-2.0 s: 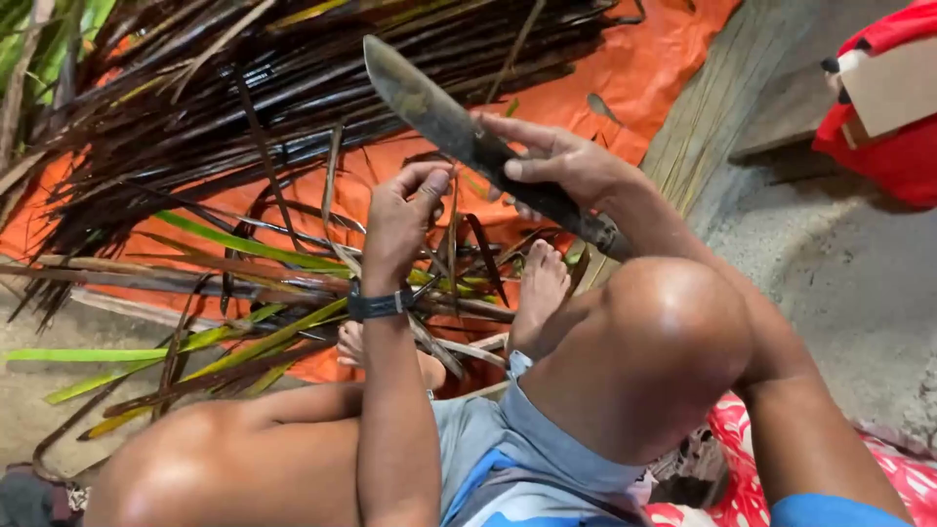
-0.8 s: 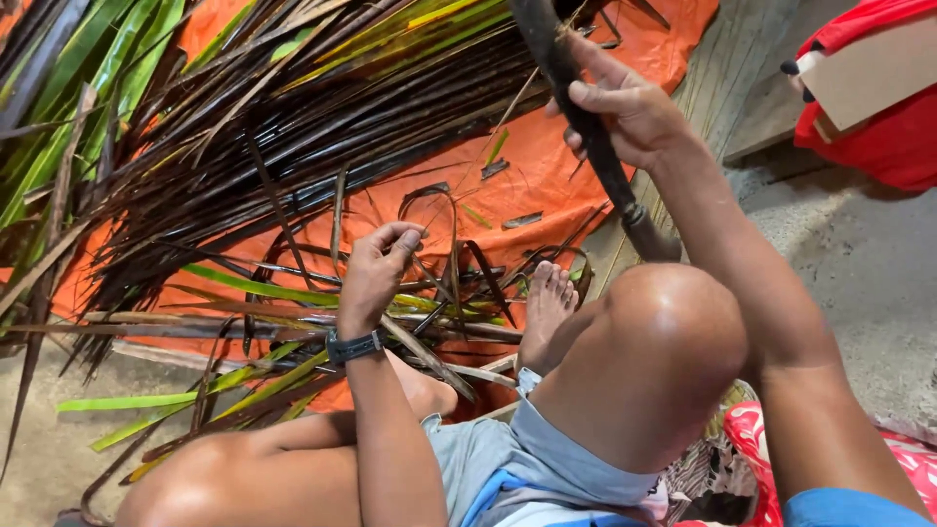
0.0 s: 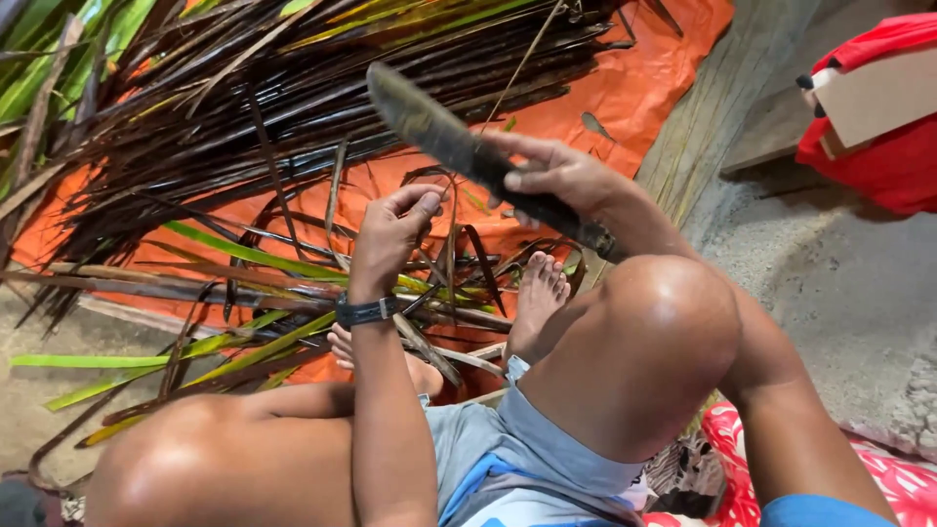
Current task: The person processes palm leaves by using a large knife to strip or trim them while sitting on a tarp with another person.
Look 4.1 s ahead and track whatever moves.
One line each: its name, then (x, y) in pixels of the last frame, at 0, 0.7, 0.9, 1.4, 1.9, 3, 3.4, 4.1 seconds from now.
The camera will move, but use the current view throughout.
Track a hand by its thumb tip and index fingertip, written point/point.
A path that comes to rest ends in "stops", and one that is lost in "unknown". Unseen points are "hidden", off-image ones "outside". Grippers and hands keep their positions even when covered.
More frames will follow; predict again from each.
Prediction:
large machete knife: (488, 168) (572, 110) (516, 148) (487, 187) (595, 116) (527, 145) (627, 106) (540, 142)
thin palm leaf midrib: (495, 111) (502, 126) (507, 120) (500, 138) (507, 140) (506, 143) (514, 168) (492, 162)
left hand: (433, 198)/(442, 194) (433, 209)/(446, 213) (435, 200)/(452, 204) (456, 201)/(468, 201) (438, 225)/(452, 227) (452, 204)/(466, 211) (428, 218)/(441, 225) (414, 218)/(423, 229)
right hand: (510, 184)/(481, 132) (582, 123)/(565, 56) (536, 174)/(510, 107) (514, 199)/(480, 156) (591, 107)/(578, 42) (545, 175)/(523, 113) (626, 98)/(625, 29) (554, 169)/(534, 108)

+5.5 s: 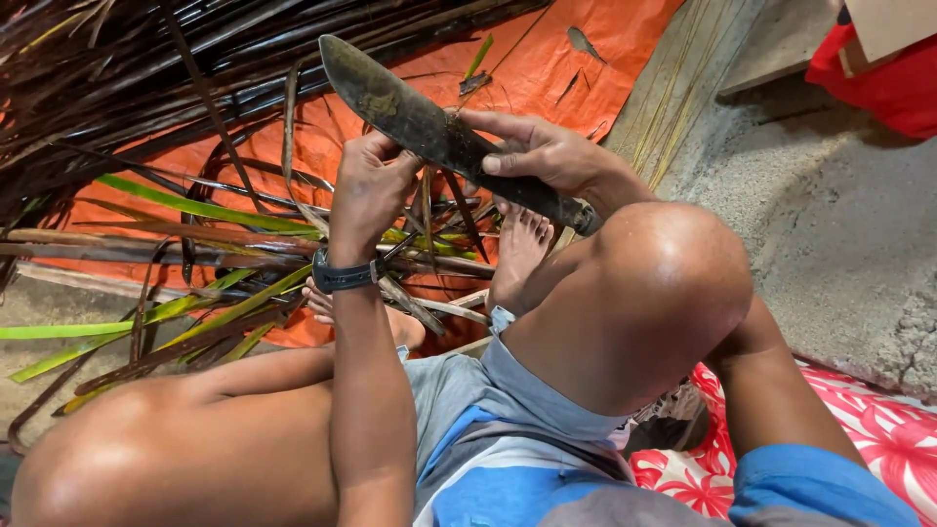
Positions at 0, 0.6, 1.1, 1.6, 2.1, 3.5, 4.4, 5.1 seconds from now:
large machete knife: (461, 146) (462, 146) (490, 113) (483, 109) (470, 159) (521, 120) (581, 91) (455, 161)
thin palm leaf midrib: (463, 105) (453, 125) (462, 99) (428, 133) (475, 123) (494, 118) (464, 144) (453, 131)
left hand: (427, 130)/(439, 149) (421, 146)/(432, 141) (402, 159)/(404, 145) (326, 193)/(327, 192) (445, 166)/(446, 161) (434, 161)/(433, 154) (361, 145)/(371, 154) (434, 159)/(445, 156)
right hand: (488, 161)/(454, 111) (482, 164)/(456, 113) (505, 135)/(487, 78) (496, 132)/(485, 82) (478, 173)/(465, 131) (530, 138)/(525, 89) (580, 101)/(590, 48) (474, 176)/(443, 128)

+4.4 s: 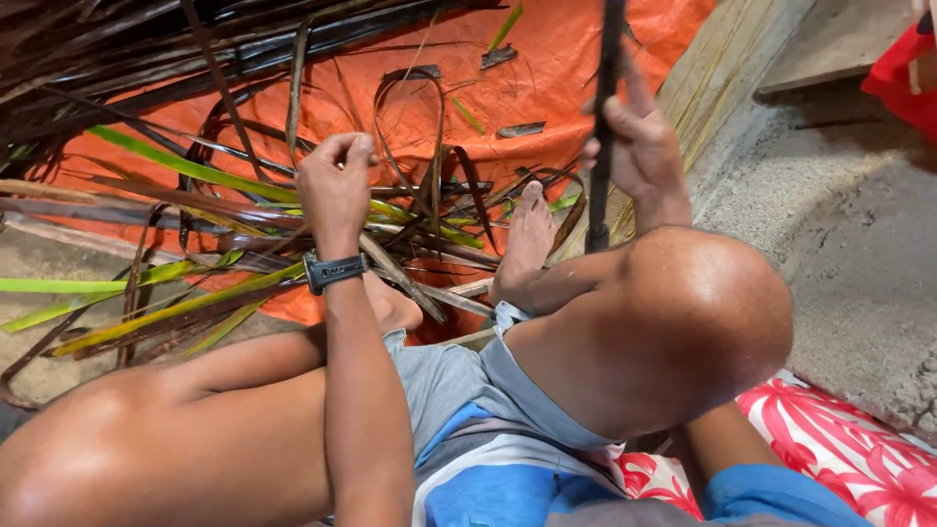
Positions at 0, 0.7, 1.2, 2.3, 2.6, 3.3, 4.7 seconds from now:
large machete knife: (608, 95) (464, 164) (468, 162) (629, 92) (483, 156) (470, 168) (470, 150)
thin palm leaf midrib: (476, 143) (465, 131) (468, 133) (513, 130) (480, 125) (475, 136) (470, 118)
left hand: (364, 137)/(375, 146) (442, 160)/(454, 158) (446, 144)/(457, 150) (415, 150)/(415, 142) (439, 144)/(445, 139) (453, 159)/(463, 151) (445, 140)/(452, 152)
right hand: (606, 107)/(623, 48) (484, 182)/(455, 126) (483, 181)/(458, 120) (632, 76)/(645, 8) (497, 179)/(472, 117) (492, 189)/(464, 129) (494, 173)/(470, 116)

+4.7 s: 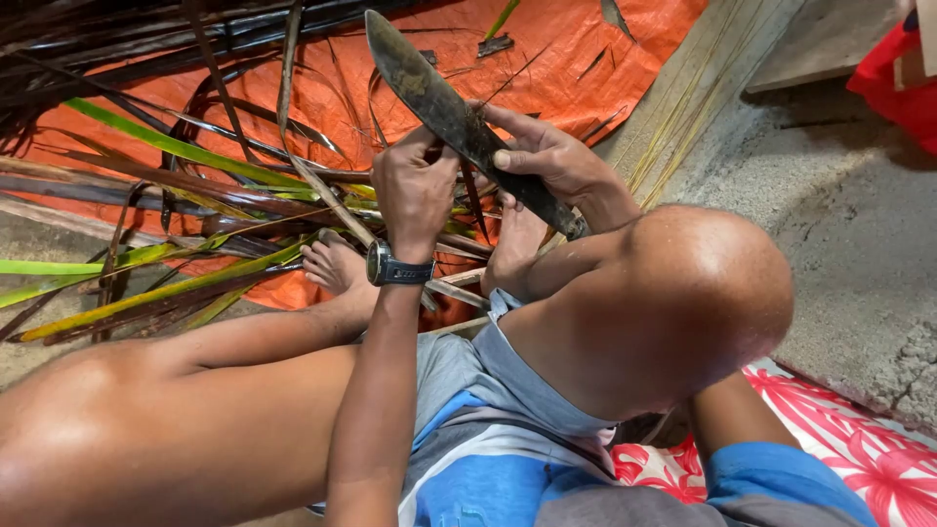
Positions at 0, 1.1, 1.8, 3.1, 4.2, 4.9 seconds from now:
large machete knife: (476, 139) (478, 139) (532, 97) (502, 112) (514, 80) (484, 110)
thin palm leaf midrib: (477, 107) (484, 110) (494, 124) (357, 96) (496, 74) (495, 113)
left hand: (451, 127)/(457, 140) (463, 144)/(469, 150) (462, 130)/(464, 125) (196, 63)/(199, 54) (395, 119)/(407, 141) (476, 142)/(462, 136)
right hand: (499, 163)/(476, 105) (504, 165)/(474, 109) (548, 133)/(532, 65) (520, 141)/(484, 119) (517, 89)/(507, 64) (496, 129)/(483, 94)

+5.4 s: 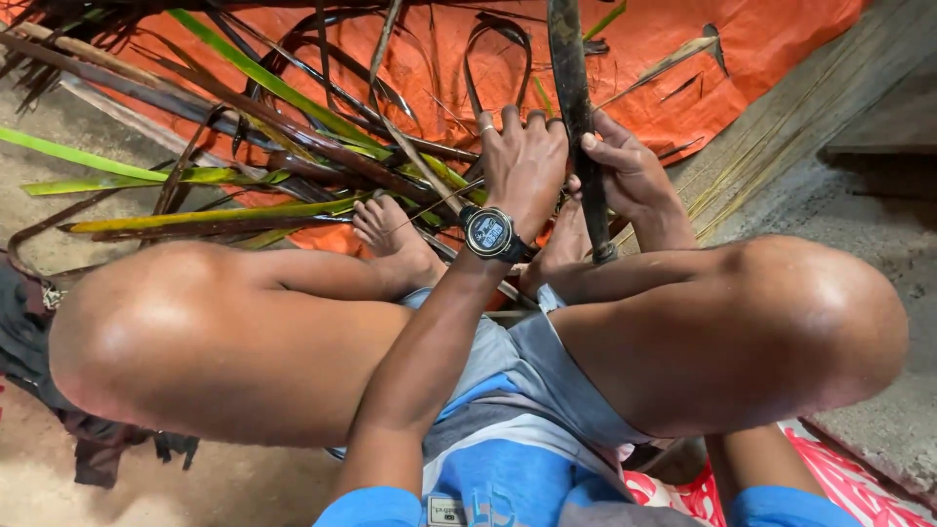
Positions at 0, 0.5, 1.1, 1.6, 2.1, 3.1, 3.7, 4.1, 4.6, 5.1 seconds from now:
large machete knife: (578, 124) (585, 117) (611, 102) (663, 79) (549, 149) (556, 151) (698, 69) (567, 135) (636, 92) (554, 137)
thin palm leaf midrib: (564, 129) (549, 111) (553, 106) (598, 74) (589, 82) (613, 76) (631, 90) (575, 92) (527, 117) (539, 113)
left hand: (547, 146)/(551, 145) (524, 127)/(532, 133) (516, 122)/(529, 119) (507, 116)/(510, 119) (518, 135)/(529, 137) (528, 135)/(538, 157) (522, 140)/(533, 154) (544, 126)/(559, 139) (508, 132)/(518, 144) (523, 138)/(527, 162)
right hand: (584, 146)/(577, 110) (586, 128)/(577, 96) (612, 108)/(609, 71) (665, 81)/(665, 31) (560, 165)/(546, 112) (567, 168)/(552, 115) (697, 96)/(720, 32) (576, 159)/(568, 107) (637, 104)/(644, 60) (562, 155)/(554, 105)

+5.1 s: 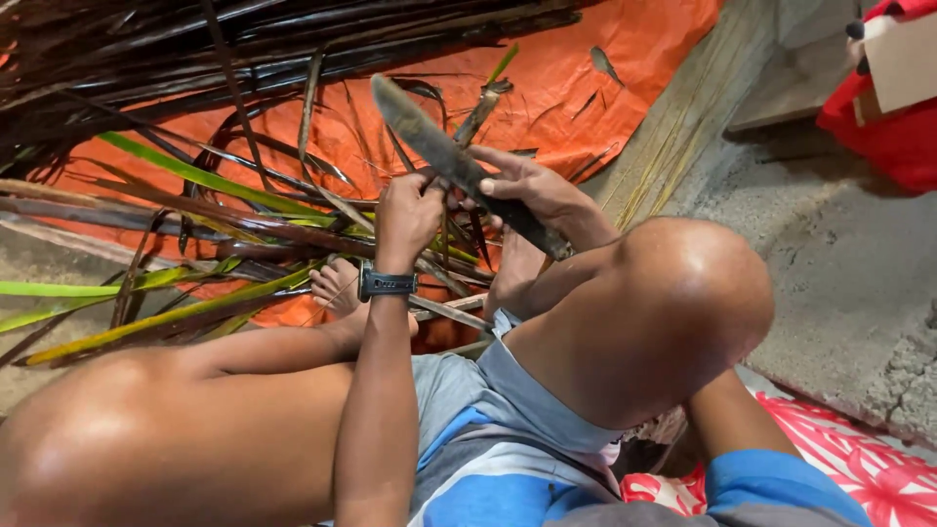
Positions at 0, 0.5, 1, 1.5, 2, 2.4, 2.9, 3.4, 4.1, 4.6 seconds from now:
large machete knife: (471, 176) (495, 149) (503, 134) (466, 182) (530, 117) (462, 185) (517, 121) (496, 149) (464, 189) (446, 185)
thin palm leaf midrib: (451, 158) (455, 142) (471, 146) (448, 166) (476, 144) (445, 169) (467, 133) (456, 163) (456, 191) (461, 212)
left hand: (441, 183)/(451, 203) (435, 173)/(447, 173) (450, 183)/(459, 178) (440, 189)/(452, 179) (440, 179)/(455, 192) (431, 193)/(445, 198) (431, 179)/(450, 187) (438, 184)/(452, 194) (404, 200)/(426, 193) (436, 197)/(443, 201)
right hand: (482, 190)/(465, 148) (503, 169)/(492, 120) (506, 146)/(499, 107) (475, 192)/(456, 151) (531, 129)/(531, 83) (472, 197)/(453, 157) (521, 136)/(518, 94) (501, 158)/(492, 119) (461, 167)/(458, 147) (480, 175)/(468, 172)

